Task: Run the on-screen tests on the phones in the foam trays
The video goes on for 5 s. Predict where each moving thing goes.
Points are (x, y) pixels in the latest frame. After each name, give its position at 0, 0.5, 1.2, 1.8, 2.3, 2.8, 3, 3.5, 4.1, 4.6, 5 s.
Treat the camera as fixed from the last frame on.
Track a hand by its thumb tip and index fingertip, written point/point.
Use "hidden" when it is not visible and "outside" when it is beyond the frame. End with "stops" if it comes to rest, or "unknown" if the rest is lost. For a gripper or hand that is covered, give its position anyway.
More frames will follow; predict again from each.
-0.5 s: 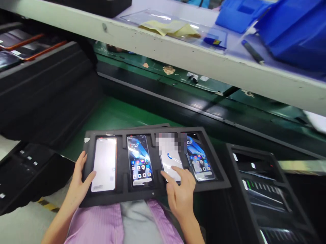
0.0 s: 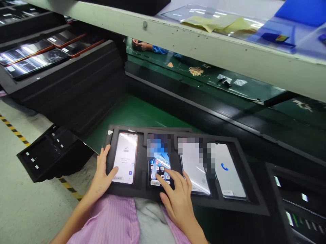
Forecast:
left hand: (115, 164)/(108, 146) (128, 170)/(120, 147) (125, 165)/(116, 146) (128, 164)/(115, 145) (118, 164)/(112, 146) (114, 171)/(111, 148) (115, 170)/(111, 148) (115, 167)/(111, 147) (115, 169)/(111, 147) (118, 170)/(116, 152) (142, 190)/(146, 174)
right hand: (160, 192)/(154, 176) (185, 191)/(173, 179) (224, 196)/(206, 187) (254, 199)/(241, 189) (176, 189)/(166, 177) (135, 185)/(128, 177) (132, 181)/(127, 175) (126, 181)/(124, 170) (130, 184)/(128, 176) (171, 183)/(162, 173) (181, 184)/(170, 177)

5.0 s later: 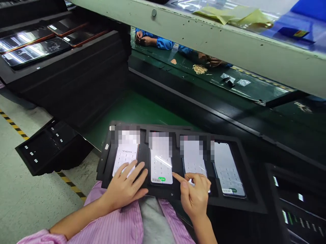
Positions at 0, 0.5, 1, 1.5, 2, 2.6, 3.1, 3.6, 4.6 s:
left hand: (144, 186)/(149, 170) (123, 183)/(126, 170) (154, 195)/(156, 171) (159, 195)/(156, 173) (158, 192)/(158, 175) (160, 195)/(159, 170) (158, 193)/(157, 169) stops
right hand: (183, 181)/(172, 174) (184, 181)/(173, 174) (183, 182)/(172, 176) (182, 182)/(173, 175) (181, 179)/(171, 174) (172, 182)/(164, 169) (171, 181)/(165, 169) (168, 187)/(162, 168) (188, 184)/(174, 173)

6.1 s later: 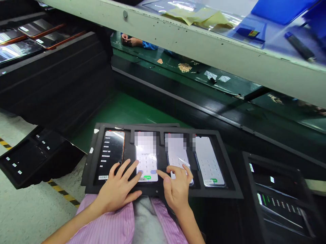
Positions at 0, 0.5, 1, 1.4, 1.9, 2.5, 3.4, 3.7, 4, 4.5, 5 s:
left hand: (142, 191)/(141, 174) (184, 200)/(178, 177) (193, 200)/(185, 179) (191, 192)/(180, 176) (190, 188)/(179, 170) (191, 191)/(181, 176) (194, 190)/(185, 176) (191, 190)/(182, 175) (191, 191)/(181, 176) (190, 190)/(181, 177) (219, 209)/(207, 190)
right hand: (171, 177)/(158, 172) (210, 184)/(192, 176) (206, 182)/(191, 175) (207, 182)/(191, 175) (197, 180)/(184, 170) (204, 182)/(190, 177) (227, 184)/(209, 171) (197, 166)/(188, 158) (205, 171)/(195, 160) (205, 182)/(192, 177) (259, 192)/(234, 178)

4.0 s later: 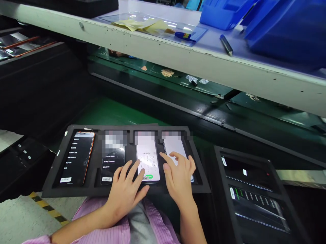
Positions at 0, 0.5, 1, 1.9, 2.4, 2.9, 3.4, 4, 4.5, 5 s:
left hand: (147, 184)/(145, 171) (147, 183)/(144, 172) (174, 201)/(168, 184) (184, 190)/(178, 169) (185, 189)/(177, 167) (185, 182)/(176, 162) (184, 181)/(176, 166) (181, 181)/(177, 173) (183, 187)/(181, 175) (128, 189)/(120, 199)
right hand: (166, 164)/(159, 155) (164, 174)/(155, 172) (212, 179)/(196, 170) (204, 180)/(191, 170) (200, 177)/(189, 169) (197, 170)/(184, 165) (206, 174)/(190, 168) (207, 178)/(193, 171) (210, 181)/(195, 171) (197, 170)/(185, 163)

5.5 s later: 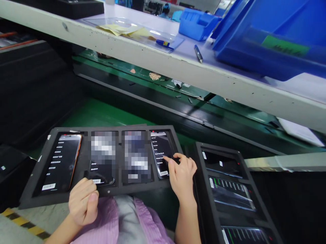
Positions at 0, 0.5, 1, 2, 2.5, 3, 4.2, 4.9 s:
left hand: (95, 192)/(94, 207) (59, 204)/(63, 214) (23, 196)/(43, 193) (51, 153)/(63, 147) (47, 150)/(59, 141) (46, 149)/(56, 141) (53, 151)/(56, 139) (54, 153)/(65, 147)
right hand: (171, 162)/(164, 158) (135, 168)/(132, 161) (108, 169)/(106, 162) (103, 149)/(106, 143) (121, 146)/(125, 141) (135, 147)/(135, 142) (160, 153)/(158, 150) (107, 151)/(108, 143)

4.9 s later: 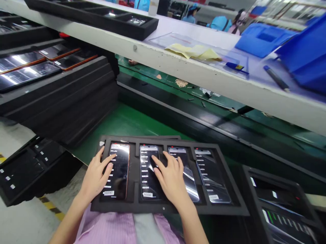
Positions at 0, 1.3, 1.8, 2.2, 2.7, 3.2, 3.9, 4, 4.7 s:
left hand: (110, 163)/(115, 156) (111, 178)/(107, 157) (107, 176)/(103, 157) (107, 175)/(103, 156) (109, 174)/(112, 160) (109, 173)/(110, 159) (110, 179)/(108, 159) stops
right hand: (159, 167)/(155, 158) (220, 194)/(227, 184) (188, 202)/(183, 194) (151, 205)/(148, 192) (152, 174)/(150, 164) (182, 172)/(178, 164) (219, 193)/(220, 182) (219, 195)/(222, 185) (176, 200)/(171, 194)

